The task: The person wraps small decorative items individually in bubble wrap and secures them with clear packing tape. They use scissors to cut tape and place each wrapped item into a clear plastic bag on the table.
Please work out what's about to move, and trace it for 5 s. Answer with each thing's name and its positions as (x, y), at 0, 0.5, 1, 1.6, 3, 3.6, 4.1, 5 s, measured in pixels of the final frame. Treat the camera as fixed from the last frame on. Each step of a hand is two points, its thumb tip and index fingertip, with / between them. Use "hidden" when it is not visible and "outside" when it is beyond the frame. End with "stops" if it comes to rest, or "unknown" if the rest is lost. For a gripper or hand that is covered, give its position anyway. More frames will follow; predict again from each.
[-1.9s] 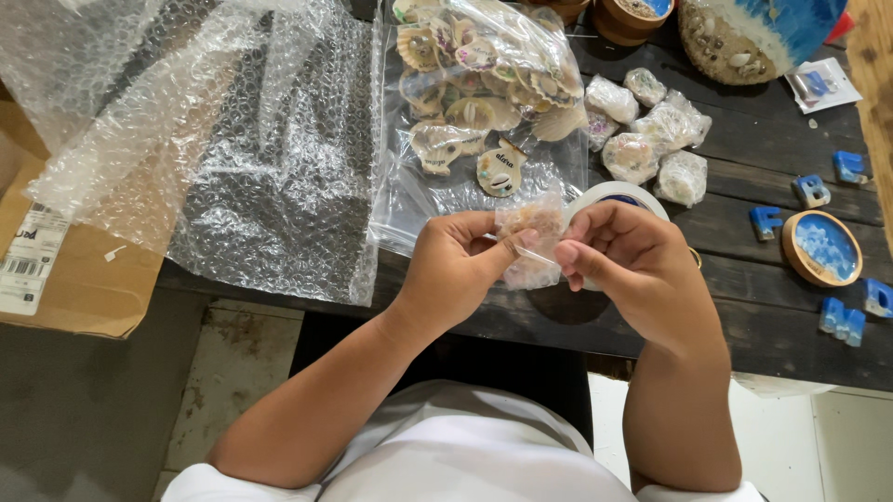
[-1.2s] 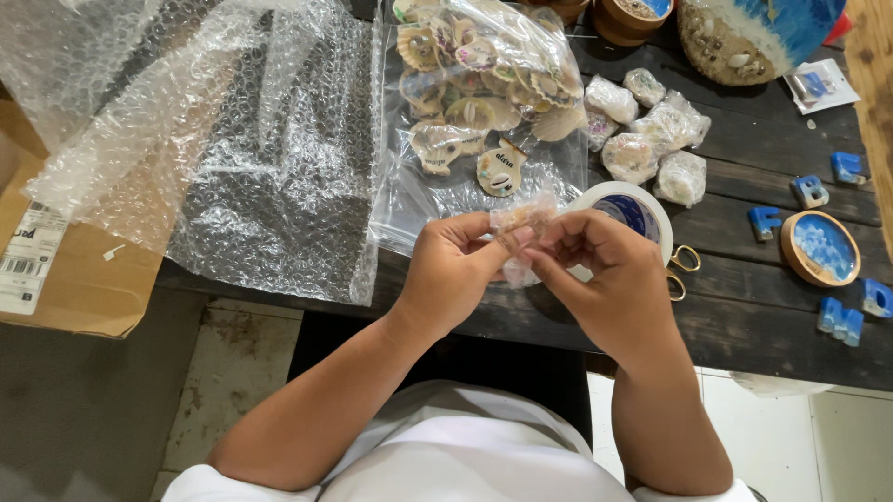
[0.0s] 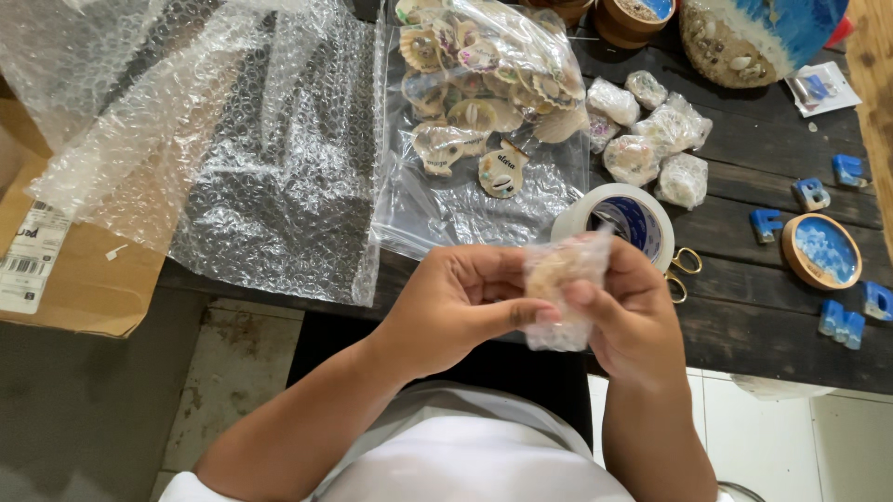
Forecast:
small shell ornament in bubble wrap: (562, 290) (600, 287) (589, 289) (578, 325) (565, 357) (539, 337) (539, 327) (490, 256)
left hand: (558, 316)/(564, 269) (553, 306)/(538, 281) (562, 309)/(548, 243) (544, 336)/(525, 303) (540, 367)/(546, 341) (533, 351)/(536, 321) (508, 346)/(530, 327) (484, 278)/(470, 284)
right hand: (575, 287)/(571, 251) (608, 298)/(630, 260) (575, 310)/(592, 286) (616, 344)/(622, 305) (582, 386)/(697, 331) (566, 359)/(569, 326) (555, 346)/(560, 328) (493, 286)/(496, 283)

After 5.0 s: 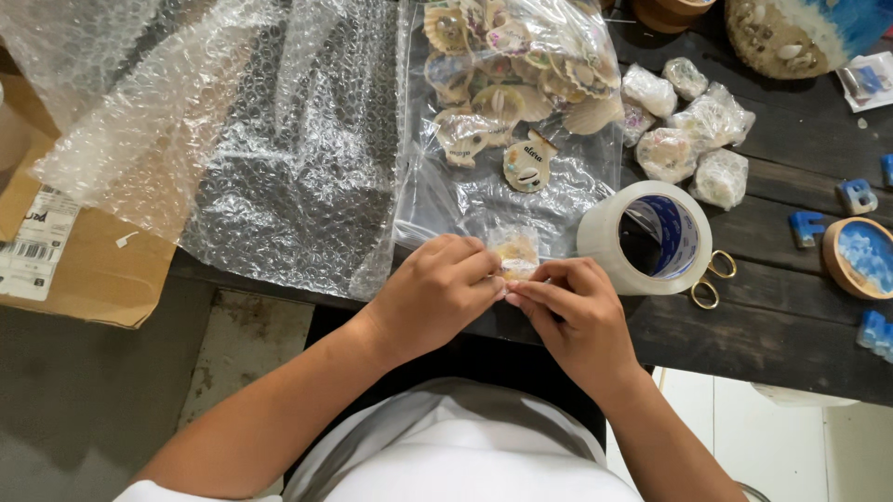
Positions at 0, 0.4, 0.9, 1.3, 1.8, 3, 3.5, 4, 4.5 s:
roll of clear packing tape: (645, 238) (645, 238) (645, 238) (645, 238) (645, 238) (645, 238) (637, 296) (605, 301) (611, 302)
left hand: (506, 280)/(492, 285) (503, 291)/(492, 286) (491, 273)/(483, 281) (498, 288)/(488, 294) (507, 287)/(498, 292) (502, 284)/(504, 270) (644, 328)/(640, 282) (625, 305)/(629, 248) (624, 282)/(617, 285)
right hand: (515, 288)/(519, 286) (519, 288)/(518, 279) (528, 289)/(528, 277) (523, 288)/(530, 279) (522, 287)/(528, 277) (604, 307)/(658, 239) (650, 349)/(653, 318) (611, 342)/(620, 320) (619, 336)/(622, 313)

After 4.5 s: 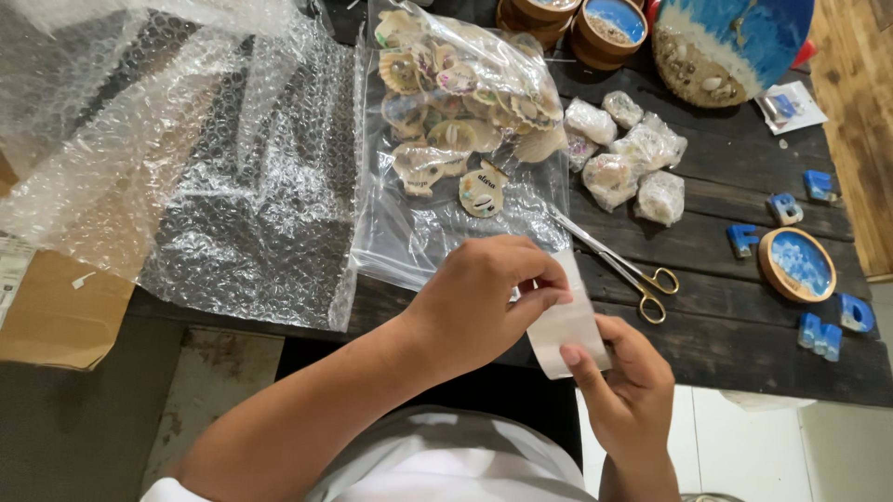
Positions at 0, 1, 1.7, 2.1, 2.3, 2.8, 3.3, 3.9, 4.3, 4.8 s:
roll of clear packing tape: (562, 315) (569, 301) (573, 301) (557, 277) (552, 273) (557, 288) (555, 284) (552, 282) (556, 280) (578, 264)
gold-handled scissors: (618, 261) (618, 261) (633, 288) (626, 293) (632, 305) (651, 336) (690, 285) (676, 273) (687, 275) (648, 263)
left hand: (564, 295)/(559, 297) (576, 231)/(583, 235) (580, 225)/(592, 243) (586, 226)/(593, 241) (598, 221)/(591, 244) (582, 224)/(589, 245) (568, 212)/(583, 223) (558, 213)/(587, 215) (568, 213)/(593, 212) (597, 178)/(589, 165)
right hand: (569, 346)/(572, 325) (578, 362)/(580, 327) (640, 329)/(648, 293) (651, 336)/(646, 324) (663, 379)/(660, 352) (706, 398)/(690, 368) (741, 376)/(744, 279) (739, 339)/(727, 269) (744, 336)/(738, 289) (673, 326)/(670, 290)

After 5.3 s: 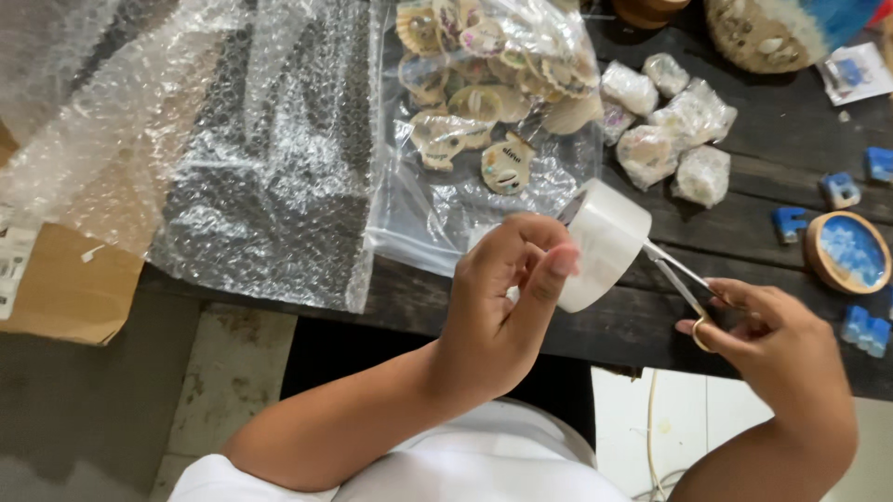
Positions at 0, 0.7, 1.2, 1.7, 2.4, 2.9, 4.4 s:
small shell ornament in bubble wrap: (499, 284) (499, 284) (499, 284) (499, 284) (500, 265) (503, 261) (577, 303)
roll of clear packing tape: (597, 245) (599, 233) (644, 251) stops
gold-handled scissors: (677, 275) (617, 273) stops
strip of clear tape: hidden hidden hidden (552, 401) (553, 262) (554, 182) (641, 221)
left hand: (565, 256)/(571, 269) (453, 263)/(466, 295) (495, 299)/(498, 332) (550, 376)/(522, 409) (474, 279)/(479, 288) (498, 296)/(479, 287) (564, 354)/(557, 298)
right hand: (701, 331)/(708, 289) (581, 288)/(593, 259) (618, 300)/(628, 274) (571, 382)/(568, 372) (515, 312)/(564, 263) (510, 291)/(566, 198) (566, 325)/(636, 242)

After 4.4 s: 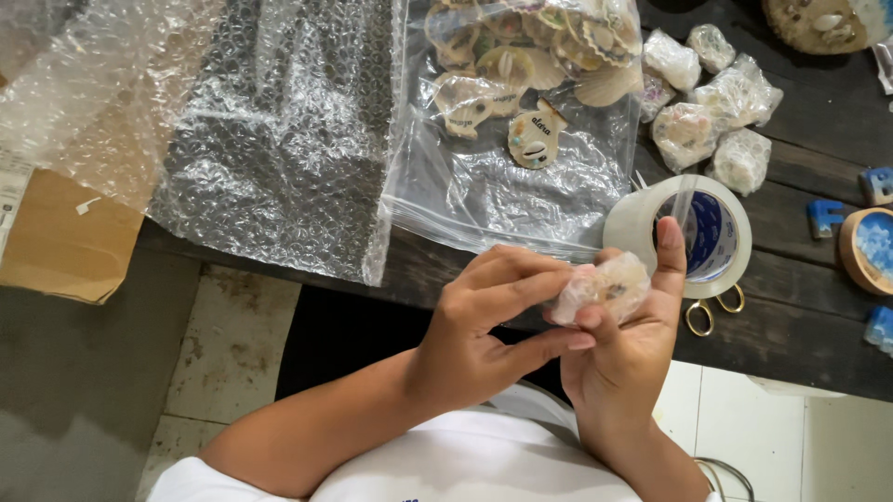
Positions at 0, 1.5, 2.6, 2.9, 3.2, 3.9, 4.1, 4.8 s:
small shell ornament in bubble wrap: (603, 290) (561, 317) (553, 292) (556, 286) (554, 282) (532, 270) (540, 273) (540, 276)
strip of clear tape: (679, 205) (652, 161) (699, 141) (646, 223) (607, 241) (609, 256) (621, 251) (613, 261)
left hand: (588, 344)/(584, 283) (534, 315)/(559, 321) (540, 291)/(550, 259) (535, 287)/(543, 255) (538, 284)/(544, 256) (515, 272)/(518, 240) (522, 277)/(524, 243) (528, 280)/(533, 249)
right hand: (590, 313)/(667, 228) (596, 293)/(658, 186) (591, 276)/(697, 176) (685, 242)/(658, 237) (632, 251)/(613, 245) (617, 281)/(619, 253) (655, 252)/(636, 252) (626, 280)/(629, 246)

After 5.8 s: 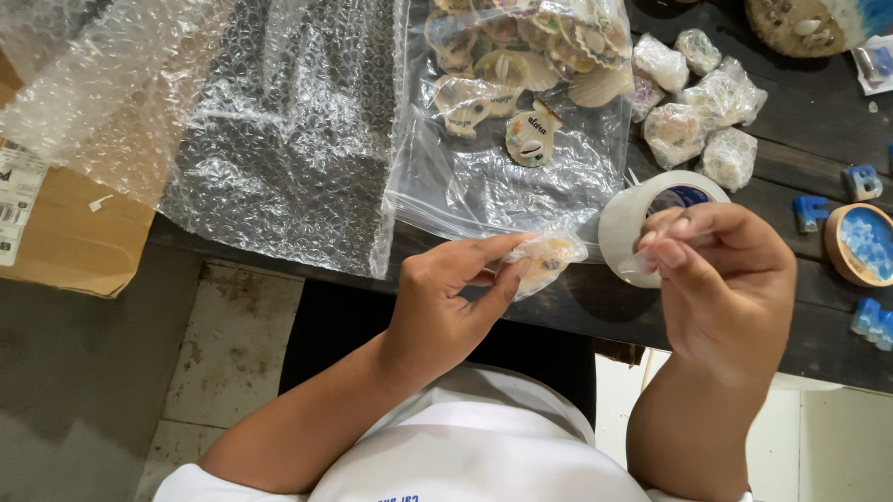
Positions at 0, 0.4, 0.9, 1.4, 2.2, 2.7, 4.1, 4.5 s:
small shell ornament in bubble wrap: (544, 261) (557, 249) (546, 231) (537, 221) (529, 218) (525, 207) (529, 257) (533, 286)
strip of clear tape: (647, 254) (617, 239) (555, 221) hidden hidden hidden hidden hidden
left hand: (522, 268)/(528, 240) (528, 265)/(535, 245) (515, 244)/(527, 221) (512, 231)/(525, 209) (513, 228)/(519, 202) (502, 224)/(511, 191) (510, 252)/(513, 222) (522, 271)/(537, 241)
right hand: (662, 246)/(677, 237) (654, 217)/(642, 224) (582, 212)/(575, 222) (570, 216)/(559, 221) (537, 213)/(554, 208) (517, 216)/(550, 202) (555, 252)/(557, 210) (539, 272)/(525, 230)

